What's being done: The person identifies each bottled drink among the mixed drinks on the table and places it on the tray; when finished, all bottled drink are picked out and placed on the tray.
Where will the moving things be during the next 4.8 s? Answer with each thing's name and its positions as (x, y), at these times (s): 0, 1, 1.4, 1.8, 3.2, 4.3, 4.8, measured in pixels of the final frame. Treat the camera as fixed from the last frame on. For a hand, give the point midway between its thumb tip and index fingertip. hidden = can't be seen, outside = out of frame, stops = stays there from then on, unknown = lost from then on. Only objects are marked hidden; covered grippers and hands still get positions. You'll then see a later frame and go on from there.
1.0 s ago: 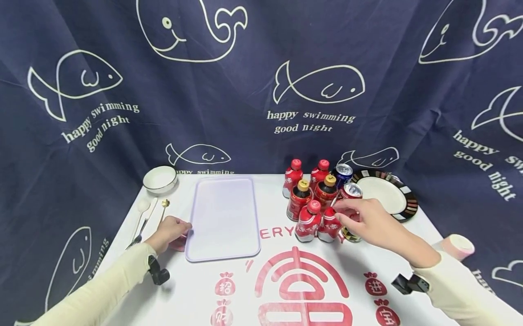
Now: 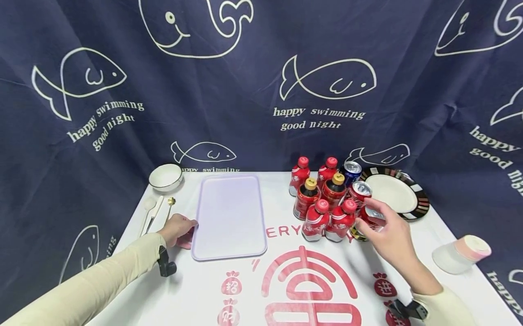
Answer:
red bottle with red cap: (341, 222) (342, 222) (347, 232) (312, 240) (218, 173) stops
right hand: (367, 211) (351, 215) (354, 223) (317, 234) (218, 164) (218, 165) (242, 182)

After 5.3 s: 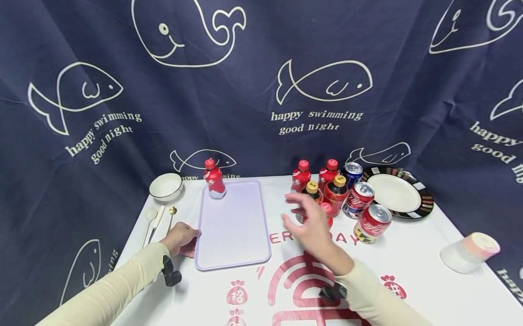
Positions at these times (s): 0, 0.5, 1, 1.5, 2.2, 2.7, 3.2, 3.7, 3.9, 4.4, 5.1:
red bottle with red cap: (327, 216) (327, 216) (320, 225) (319, 225) (294, 215) (256, 183) (239, 172) stops
right hand: (290, 207) (337, 200) (329, 214) (326, 217) (301, 207) (261, 176) (241, 163) (242, 164) (242, 164) (243, 162) (269, 183)

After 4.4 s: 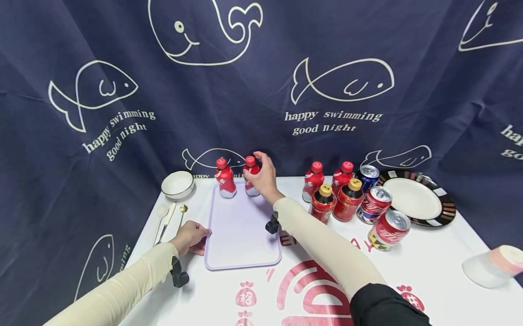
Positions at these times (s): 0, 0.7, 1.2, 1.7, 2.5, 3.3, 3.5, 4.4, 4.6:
dark drink bottle with yellow cap: (322, 204) (322, 204) (322, 204) (324, 208) (323, 205) (315, 205) (307, 204) (246, 193) (238, 194)
right hand: (255, 162) (282, 185) (305, 197) (330, 193) (329, 197) (319, 196) (312, 195) (247, 182) (238, 184)

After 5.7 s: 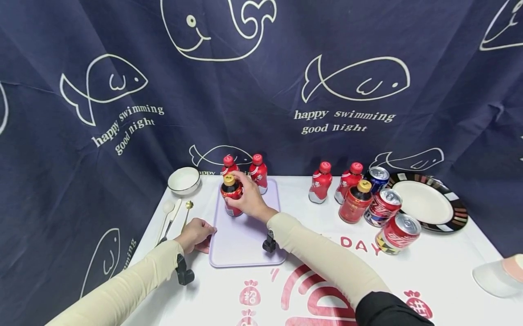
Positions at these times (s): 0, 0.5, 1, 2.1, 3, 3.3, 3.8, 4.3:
dark drink bottle with yellow cap: (356, 202) (356, 202) (356, 202) (359, 203) (357, 201) (355, 202) (339, 202) (298, 200)
right hand: (232, 187) (239, 188) (300, 204) (369, 187) (364, 189) (363, 189) (344, 190) (300, 188)

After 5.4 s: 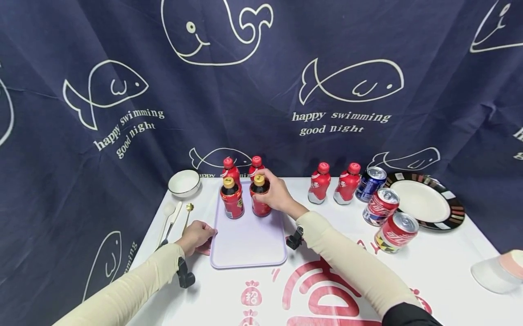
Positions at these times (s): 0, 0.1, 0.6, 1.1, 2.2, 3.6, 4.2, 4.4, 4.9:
red bottle with red cap: (320, 183) (320, 183) (320, 183) (320, 183) (320, 184) (268, 220) (244, 224) (240, 224) (233, 224)
right hand: (259, 186) (259, 186) (277, 180) (326, 181) (322, 169) (267, 204) (242, 211) (237, 211) (229, 213)

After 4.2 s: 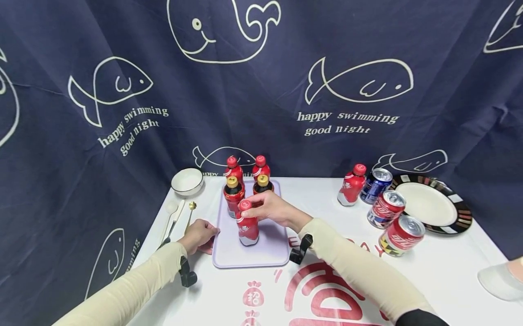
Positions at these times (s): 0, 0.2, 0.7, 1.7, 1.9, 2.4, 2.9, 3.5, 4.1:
red bottle with red cap: (248, 224) (243, 224) (236, 224) stops
red bottle with red cap: (352, 186) (352, 186) (352, 186) (352, 186) (352, 186) (355, 189) (356, 187) (354, 188) (323, 189)
right hand: (246, 211) (240, 212) (232, 212) (337, 168) (367, 164) (367, 169) (358, 175) (357, 168) (323, 169)

